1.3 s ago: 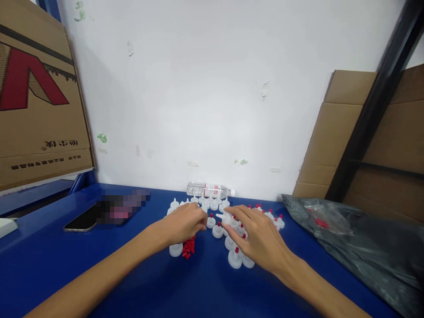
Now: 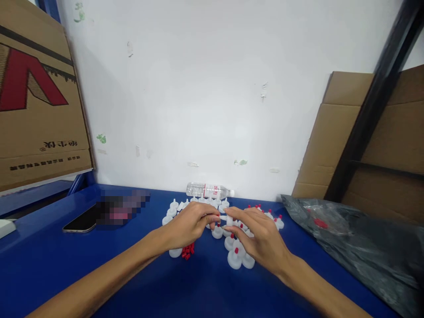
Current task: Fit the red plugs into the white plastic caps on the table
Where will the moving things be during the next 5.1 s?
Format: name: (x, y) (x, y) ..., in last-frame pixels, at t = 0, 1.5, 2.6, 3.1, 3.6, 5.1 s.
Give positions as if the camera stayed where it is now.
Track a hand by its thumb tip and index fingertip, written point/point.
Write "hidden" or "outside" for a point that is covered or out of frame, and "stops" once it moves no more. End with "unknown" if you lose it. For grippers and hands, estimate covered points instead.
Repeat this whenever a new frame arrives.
white plastic nozzle cap: (228, 219) (226, 231) hidden hidden hidden hidden
white plastic nozzle cap: hidden hidden (197, 215) (226, 223) stops
left hand: (218, 216)/(217, 230) (201, 209)/(206, 207) (198, 208)/(198, 214) (222, 219)/(225, 219) (219, 220)/(223, 212) (191, 229)/(192, 236)
right hand: (230, 226)/(225, 211) (233, 226)/(223, 226) (231, 232)/(222, 233) (224, 229)/(222, 214) stops

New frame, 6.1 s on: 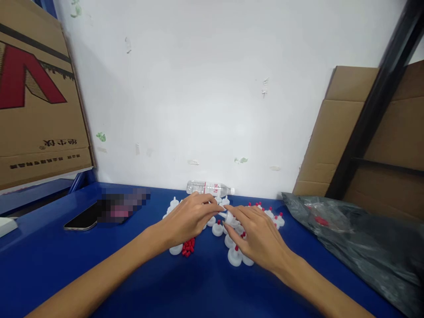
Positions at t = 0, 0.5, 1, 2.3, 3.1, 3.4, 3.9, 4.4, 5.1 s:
white plastic nozzle cap: (228, 217) (229, 215) (231, 210) hidden hidden (233, 223) (231, 228) stops
left hand: (215, 212)/(226, 211) (209, 210)/(225, 211) (209, 210)/(226, 209) (229, 242)/(231, 212) (229, 241)/(232, 214) (229, 242)/(231, 218) (230, 247)/(228, 222) stops
right hand: (229, 225)/(224, 208) (229, 223)/(224, 203) (233, 218)/(227, 203) (221, 243)/(221, 225) (221, 243)/(223, 228) (220, 248)/(219, 230) (219, 250)/(221, 238) (220, 253)/(223, 241) (219, 254)/(221, 239)

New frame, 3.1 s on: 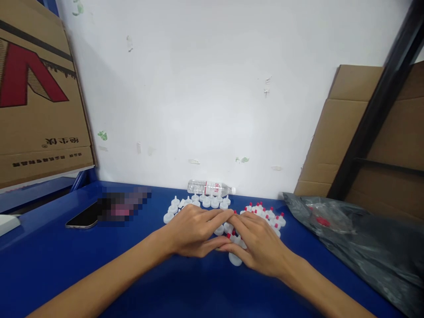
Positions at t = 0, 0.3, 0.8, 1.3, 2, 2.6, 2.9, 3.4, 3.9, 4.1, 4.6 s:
white plastic nozzle cap: hidden (235, 223) (233, 227) (233, 227) (233, 228) (236, 221) (236, 221) (233, 226) (230, 225) (220, 207) (216, 227)
small red plug: hidden hidden (229, 239) (229, 239) (228, 238) (227, 225) (227, 226) (226, 226) hidden hidden hidden
left hand: (230, 240)/(233, 213) (231, 241)/(232, 217) (232, 247)/(230, 222) (232, 247)/(230, 222) (231, 247)/(231, 222) (224, 229)/(232, 212) (223, 225)/(230, 217) (225, 230)/(222, 224) (221, 224)/(215, 228) (213, 211)/(209, 216) (213, 221)/(206, 226)
right hand: (223, 243)/(224, 227) (221, 247)/(220, 229) (221, 249)/(222, 237) (221, 252)/(224, 240) (220, 253)/(223, 239) (231, 230)/(226, 229) (232, 227)/(227, 226) (231, 231)/(220, 208) (228, 228)/(220, 212) (229, 225)/(225, 199) (224, 235)/(220, 231)

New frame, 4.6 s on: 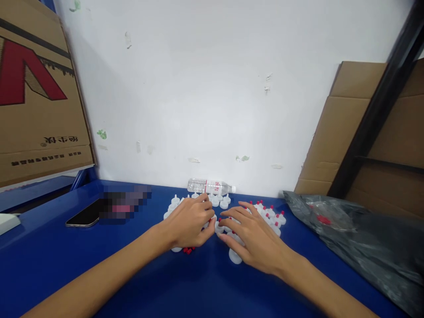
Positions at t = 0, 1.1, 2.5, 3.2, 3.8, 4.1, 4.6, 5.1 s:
white plastic nozzle cap: hidden hidden hidden (213, 211) (223, 223) (222, 225) (218, 230) (218, 232)
left hand: (213, 219)/(206, 225) (205, 213)/(200, 222) (195, 204)/(194, 211) (211, 202)/(207, 206) (217, 212)/(213, 221) (199, 223)/(198, 224) (197, 232)/(197, 234) (195, 231)/(195, 233)
right hand: (223, 233)/(220, 229) (210, 258)/(202, 239) (218, 233)/(215, 220) (215, 231)/(217, 206) (218, 228)/(218, 217) (218, 231)/(221, 224) (215, 237)/(219, 230) (215, 239)/(218, 230)

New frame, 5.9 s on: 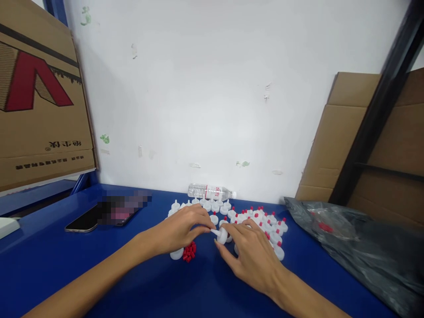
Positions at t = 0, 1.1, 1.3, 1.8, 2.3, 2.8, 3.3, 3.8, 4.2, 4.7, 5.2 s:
white plastic nozzle cap: (221, 235) (224, 238) (223, 237) (217, 251) (213, 239) (211, 230) stops
white plastic nozzle cap: hidden hidden hidden hidden (186, 214) (196, 213) (225, 236) (223, 240) (221, 242) (221, 241) (222, 239)
small red plug: (211, 230) (215, 232) (216, 235) (218, 242) (215, 231) (213, 222) stops
left hand: (211, 229)/(218, 233) (216, 230)/(206, 246) (216, 228)/(206, 243) (213, 234)/(214, 237) (187, 208)/(185, 210) (195, 208)/(193, 211) (214, 224)/(214, 229) (193, 231)/(191, 234) (193, 229)/(193, 232) (215, 223)/(218, 226) (216, 229)/(219, 233)
right hand: (221, 241)/(219, 231) (221, 245)/(222, 244) (219, 243)/(220, 238) (242, 217)/(238, 225) (219, 252)/(221, 265) (220, 245)/(213, 234) (221, 239)/(219, 229) (219, 245)/(217, 234) stops

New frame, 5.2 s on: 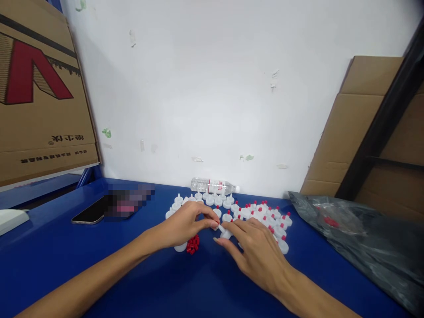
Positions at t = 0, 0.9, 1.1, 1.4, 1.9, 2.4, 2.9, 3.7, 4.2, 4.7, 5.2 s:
white plastic nozzle cap: (225, 232) (227, 228) (227, 231) (225, 245) (224, 239) stops
white plastic nozzle cap: hidden hidden hidden (184, 203) (213, 221) (227, 227) (225, 230) (224, 232) (229, 228) (231, 228) (229, 231)
small red plug: (218, 224) (219, 222) (219, 233) (218, 244) (226, 230) (226, 230) (226, 230) (226, 230) (226, 230) (226, 230) hidden
left hand: (219, 223)/(222, 227) (219, 220)/(219, 226) (200, 203)/(199, 207) (185, 204)/(176, 209) (211, 214)/(206, 217) (206, 231)/(202, 237) (196, 239)/(198, 245) (205, 235)/(206, 239) (219, 222)/(225, 226) (220, 223)/(222, 229) (220, 226)/(218, 236)
right hand: (220, 239)/(219, 229) (224, 233)/(220, 225) (226, 235)/(220, 232) (219, 246)/(220, 246) (221, 235)/(220, 212) (225, 231)/(223, 219) (224, 233)/(219, 220) (222, 236)/(219, 225) (224, 230)/(228, 224) (226, 232)/(230, 222) (224, 235)/(226, 226)

